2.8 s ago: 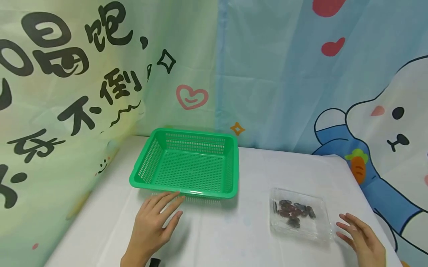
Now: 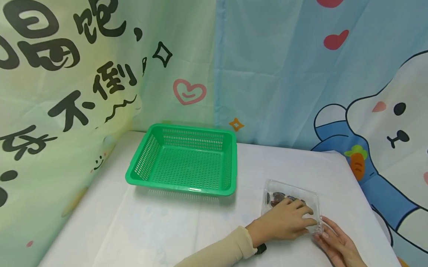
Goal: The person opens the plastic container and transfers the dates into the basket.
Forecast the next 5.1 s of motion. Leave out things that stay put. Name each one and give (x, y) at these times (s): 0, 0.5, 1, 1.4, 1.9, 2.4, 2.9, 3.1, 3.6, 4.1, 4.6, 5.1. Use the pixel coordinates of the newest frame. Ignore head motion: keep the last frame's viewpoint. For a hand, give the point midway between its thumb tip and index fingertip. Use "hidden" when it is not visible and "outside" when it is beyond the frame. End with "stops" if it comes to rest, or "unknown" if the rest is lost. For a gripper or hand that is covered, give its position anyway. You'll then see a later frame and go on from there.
left hand: (315, 225) (316, 222) (322, 223) (323, 226) (326, 226) (328, 224) (328, 224) (328, 224) (313, 220) (292, 215) (276, 213) (274, 211)

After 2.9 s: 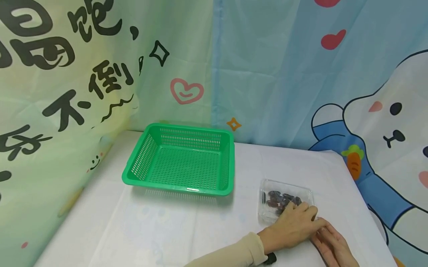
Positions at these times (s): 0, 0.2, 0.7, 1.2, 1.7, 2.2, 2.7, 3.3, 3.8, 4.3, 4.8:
left hand: (325, 223) (325, 223) (309, 219) (289, 214) (273, 212) stops

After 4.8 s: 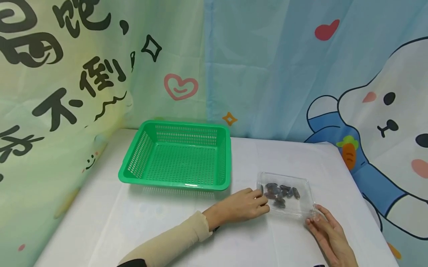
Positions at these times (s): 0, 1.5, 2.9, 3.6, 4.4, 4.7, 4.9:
left hand: (268, 204) (268, 199) (265, 200) (264, 200) (268, 197) (273, 188) (275, 175)

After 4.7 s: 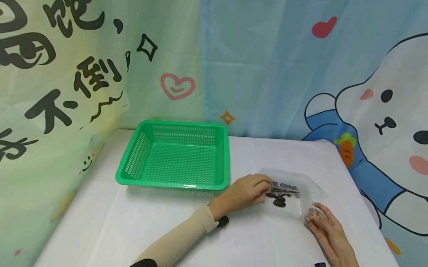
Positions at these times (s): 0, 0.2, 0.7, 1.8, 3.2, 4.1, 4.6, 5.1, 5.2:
clear plastic clamshell container: (287, 193) (286, 193) (285, 188) (282, 185) stops
left hand: (271, 187) (274, 174) (273, 157) (262, 162) (272, 172) (281, 187) (279, 186) stops

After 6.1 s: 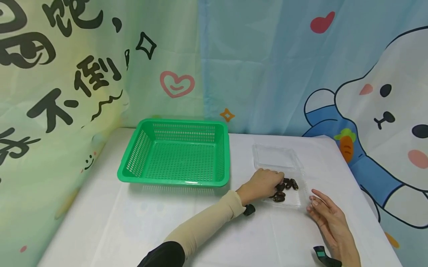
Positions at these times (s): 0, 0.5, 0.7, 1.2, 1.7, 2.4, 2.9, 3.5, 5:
dark brown date: hidden (281, 193) (278, 192) (252, 170) (224, 145) (210, 144) (209, 149) (209, 151) hidden
left hand: (281, 183) (286, 192) (282, 191) (255, 167) (227, 144) (214, 142) (214, 146) (211, 147) (235, 140)

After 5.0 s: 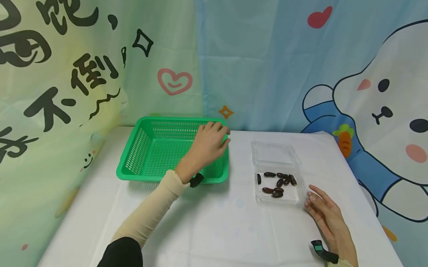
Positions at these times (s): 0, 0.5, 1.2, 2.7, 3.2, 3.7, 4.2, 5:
reddish brown date: (267, 191) (267, 191) (267, 191) (272, 189) (278, 184) (278, 179) (268, 170) (245, 151)
left hand: (233, 137) (258, 156) (277, 178) (275, 189) (280, 181) (284, 180) (273, 171) (250, 153)

